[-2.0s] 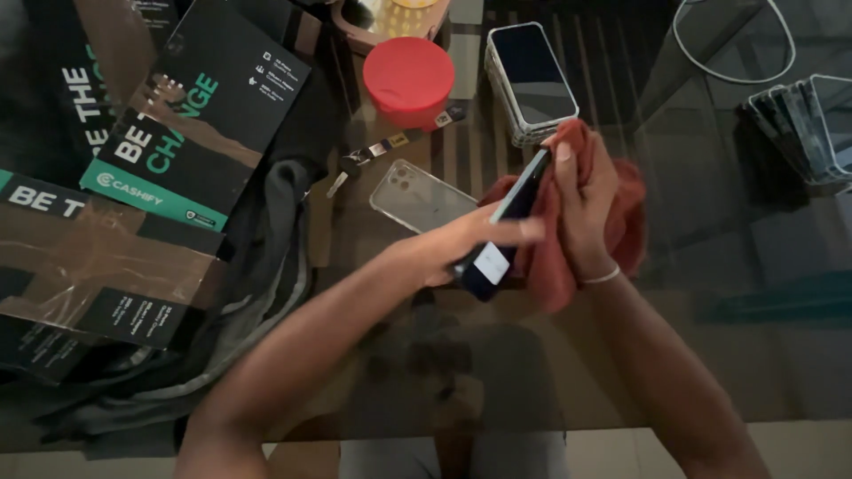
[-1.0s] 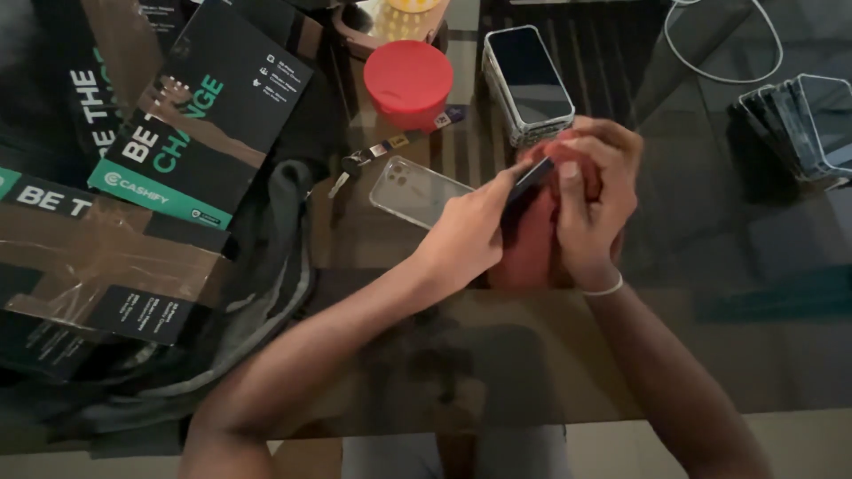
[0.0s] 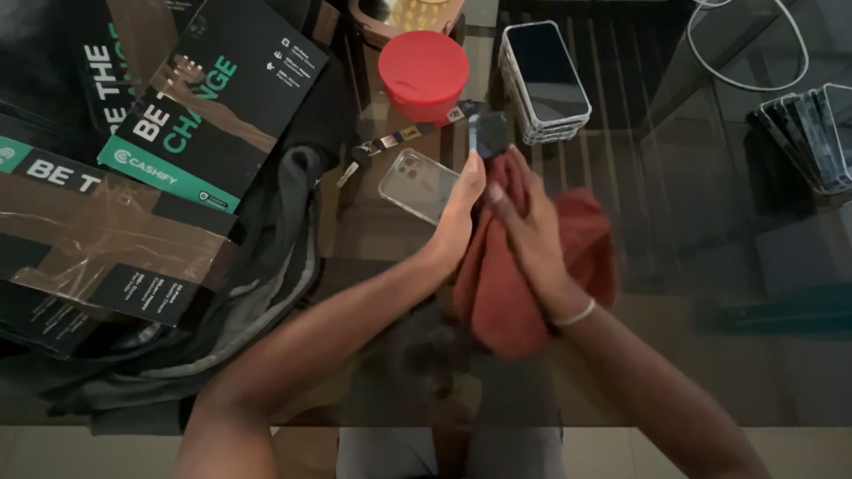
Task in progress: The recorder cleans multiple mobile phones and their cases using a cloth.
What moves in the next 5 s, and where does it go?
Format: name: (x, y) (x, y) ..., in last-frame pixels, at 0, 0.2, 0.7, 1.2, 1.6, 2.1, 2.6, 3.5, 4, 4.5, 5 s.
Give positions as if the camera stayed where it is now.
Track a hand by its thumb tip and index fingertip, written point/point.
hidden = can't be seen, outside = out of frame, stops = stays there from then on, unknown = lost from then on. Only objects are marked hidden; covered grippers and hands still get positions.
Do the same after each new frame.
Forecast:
dark smartphone with white sticker: (487, 149) (480, 171) (501, 174) (629, 155) (619, 158) (595, 153) stops
clear phone case: (418, 186) (418, 186) (418, 186) (418, 186) (458, 200) (476, 193) (479, 181) (498, 182) (463, 162) (479, 163) (462, 154)
rust-red cloth: (530, 263) (549, 247) (578, 263) (669, 242) (671, 253) (656, 219) (576, 223) (567, 250) (569, 248) (569, 249) (561, 265)
left hand: (466, 169)/(478, 147) (455, 143)/(497, 149) (453, 140)/(484, 133) (386, 151)/(382, 139) (388, 163)/(384, 150) (430, 140)/(428, 124) (467, 151)/(503, 131) (470, 155)/(519, 152) (438, 128)/(478, 106) (456, 136)/(510, 135) (426, 123)/(478, 108)
right hand: (495, 189)/(512, 149) (514, 174)/(520, 129) (519, 194)/(510, 196) (644, 153)/(631, 169) (630, 159)/(642, 183) (653, 129)/(648, 122) (492, 175)/(485, 149) (491, 207)/(491, 196) (485, 217)/(478, 208) (489, 226)/(489, 219) (482, 227)/(472, 205)

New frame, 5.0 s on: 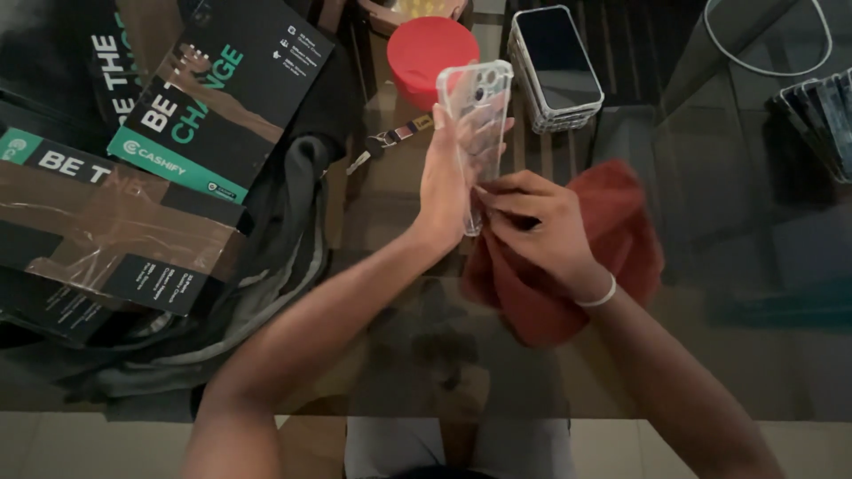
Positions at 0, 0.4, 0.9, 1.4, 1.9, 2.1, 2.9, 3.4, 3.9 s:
dark smartphone with white sticker: (623, 138) (623, 138) (623, 138) (623, 138) (623, 138) (623, 138) (623, 138) (623, 138) (583, 137)
clear phone case: (473, 144) (452, 129) (462, 159) (500, 121) (502, 135) (523, 144) (529, 174) (492, 169) (468, 162)
rust-red cloth: (570, 259) (557, 234) (509, 270) (527, 236) (547, 239) (550, 239) (614, 225) (721, 204) (721, 204)
left hand: (433, 113)/(487, 97) (402, 93)/(453, 64) (437, 130)/(425, 110) (457, 130)/(486, 112) (480, 150)/(510, 136) (485, 162)/(507, 141) (489, 163)/(505, 144) (479, 158)/(496, 153) (461, 141)/(498, 135)
right hand: (489, 220)/(480, 197) (537, 187)/(517, 174) (444, 239)/(459, 168) (478, 218)/(464, 170) (501, 186)/(498, 129) (506, 184)/(490, 137) (680, 108)/(657, 113) (681, 132)/(681, 115) (621, 163)/(658, 111)

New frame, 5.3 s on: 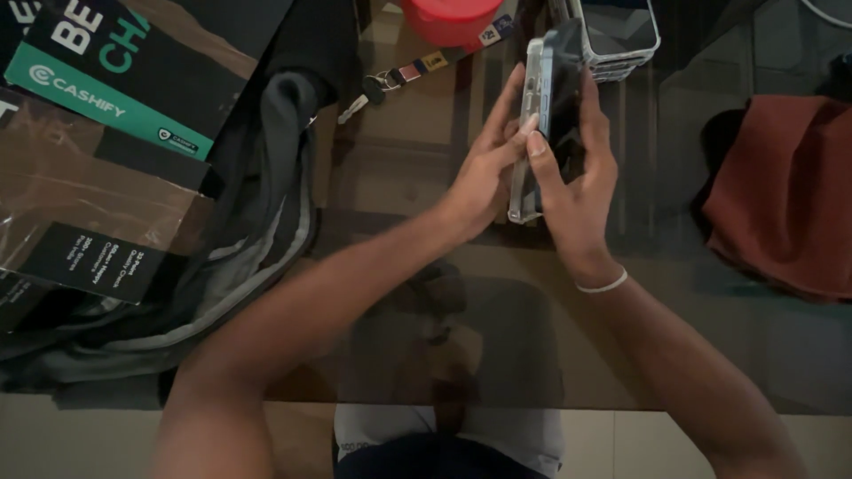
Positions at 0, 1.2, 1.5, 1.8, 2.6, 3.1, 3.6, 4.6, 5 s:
dark smartphone with white sticker: (562, 113) (505, 115) (531, 146) (544, 126) (574, 106) (569, 92) (632, 163) hidden hidden
clear phone case: (531, 126) (520, 105) (546, 123) (542, 105) (562, 84) (569, 67) (600, 96) (590, 132) (589, 150)
left hand: (529, 125)/(522, 70) (448, 44)/(468, 43) (499, 73)/(512, 86) (471, 62)/(482, 70) (505, 88)/(500, 48) (497, 83)/(507, 57) (505, 67)/(526, 20) (582, 143)/(578, 111) (574, 173)/(591, 130)
right hand: (533, 139)/(589, 74) (567, 122)/(569, 91) (596, 107)/(607, 81) (628, 95)/(601, 80) (614, 109)/(609, 93) (619, 96)/(619, 72) (634, 119)/(632, 115) (628, 138)/(614, 122) (663, 150)/(616, 143)

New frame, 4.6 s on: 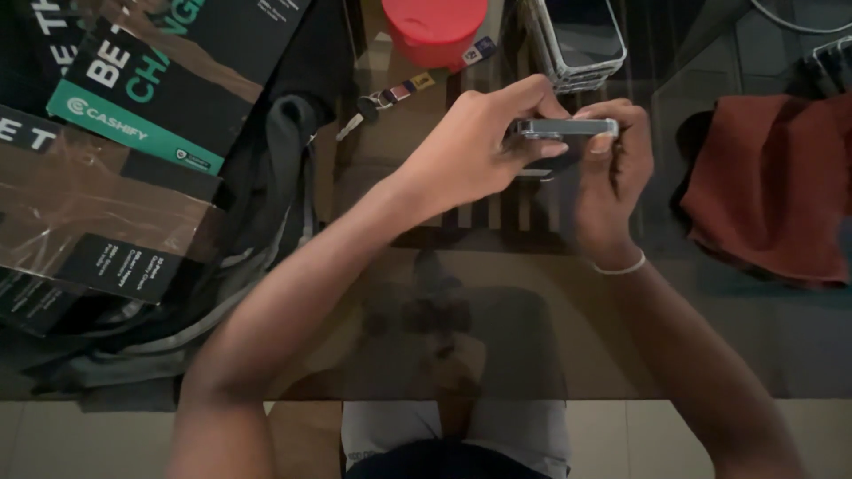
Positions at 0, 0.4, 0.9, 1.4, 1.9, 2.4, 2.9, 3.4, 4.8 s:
dark smartphone with white sticker: (566, 133) (565, 149) (543, 131) (577, 96) (615, 76) (512, 98) (684, 34) (640, 21) (634, 51)
clear phone case: (566, 133) (565, 149) (543, 131) (577, 96) (615, 76) (512, 98) (684, 34) (640, 21) (634, 51)
left hand: (559, 143)/(552, 114) (553, 170)/(566, 131) (528, 104)/(540, 90) (530, 167)/(534, 137) (545, 198)/(553, 113) (495, 128)/(515, 122) (498, 122)/(515, 96) (505, 133)/(525, 118) (499, 136)/(521, 123)
right hand: (599, 136)/(588, 124) (629, 143)/(590, 142) (565, 138)/(559, 119) (600, 105)/(588, 75) (580, 110)/(590, 71) (510, 157)/(558, 77) (662, 78)/(696, 47) (616, 77)/(640, 30) (606, 101)/(589, 81)

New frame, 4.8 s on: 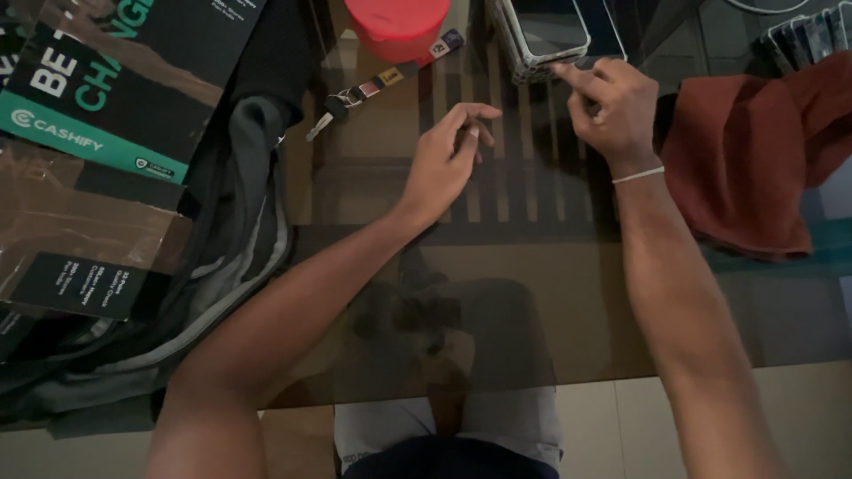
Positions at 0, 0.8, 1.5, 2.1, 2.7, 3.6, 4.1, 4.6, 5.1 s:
rust-red cloth: (751, 160) (751, 160) (751, 160) (781, 159) (715, 132) (691, 161) stops
blue smartphone: hidden hidden hidden outside outside outside outside (496, 151) (510, 139)
clear phone case: hidden hidden hidden outside outside outside outside (495, 151) (509, 139)
left hand: (474, 128)/(494, 113) (476, 130)/(498, 119) (476, 143)/(499, 113) (476, 159)/(496, 108) (488, 173)/(522, 137) (482, 173)/(514, 149) (489, 168)/(522, 140) (491, 124)/(481, 84) (510, 122)/(509, 80)
right hand: (577, 87)/(558, 68) (559, 99)/(545, 86) (611, 53)/(634, 9) (669, 108)/(687, 84) (658, 85)/(651, 98) (835, 99)/outside outside (484, 188)/(532, 103) (547, 132)/(556, 118)

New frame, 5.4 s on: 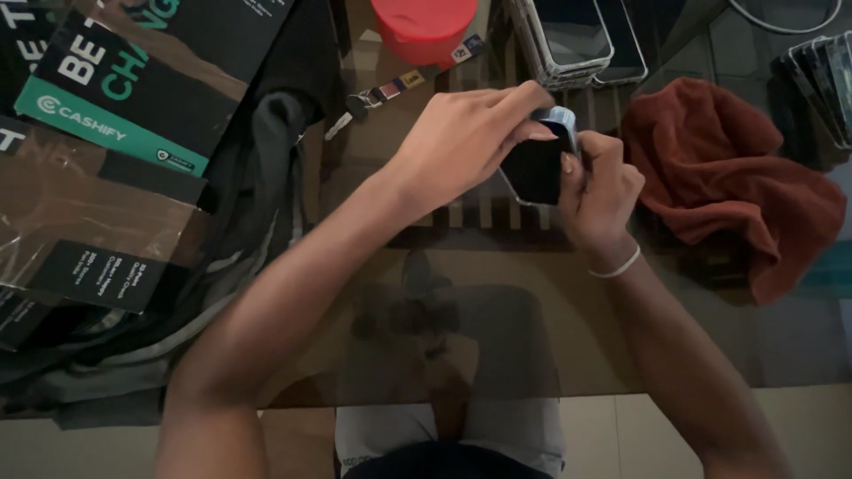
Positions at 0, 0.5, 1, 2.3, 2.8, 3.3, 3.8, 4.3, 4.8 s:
rust-red cloth: (727, 178) (727, 178) (727, 178) (727, 178) (727, 178) (667, 167) (580, 168) (609, 156) (576, 169)
blue smartphone: (539, 160) (535, 158) (525, 153) (584, 174) (553, 166) (513, 137) (499, 92) (529, 118) (508, 80)
clear phone case: (539, 160) (535, 158) (525, 153) (471, 135) (450, 178) stops
left hand: (543, 129)/(534, 103) (528, 126)/(539, 108) (508, 112)/(517, 99) (449, 39)/(457, 35) (521, 119)/(576, 149) (469, 104)/(536, 118) (449, 79)/(524, 91) (486, 79)/(543, 100) (468, 97)/(512, 134)
right hand: (567, 151)/(580, 139) (559, 156)/(565, 149) (553, 156)/(554, 155) (599, 194)/(621, 167) (604, 127)/(602, 91) (662, 129)/(673, 105) (490, 211)/(461, 196) (632, 107)/(615, 90) (500, 196)/(482, 153)

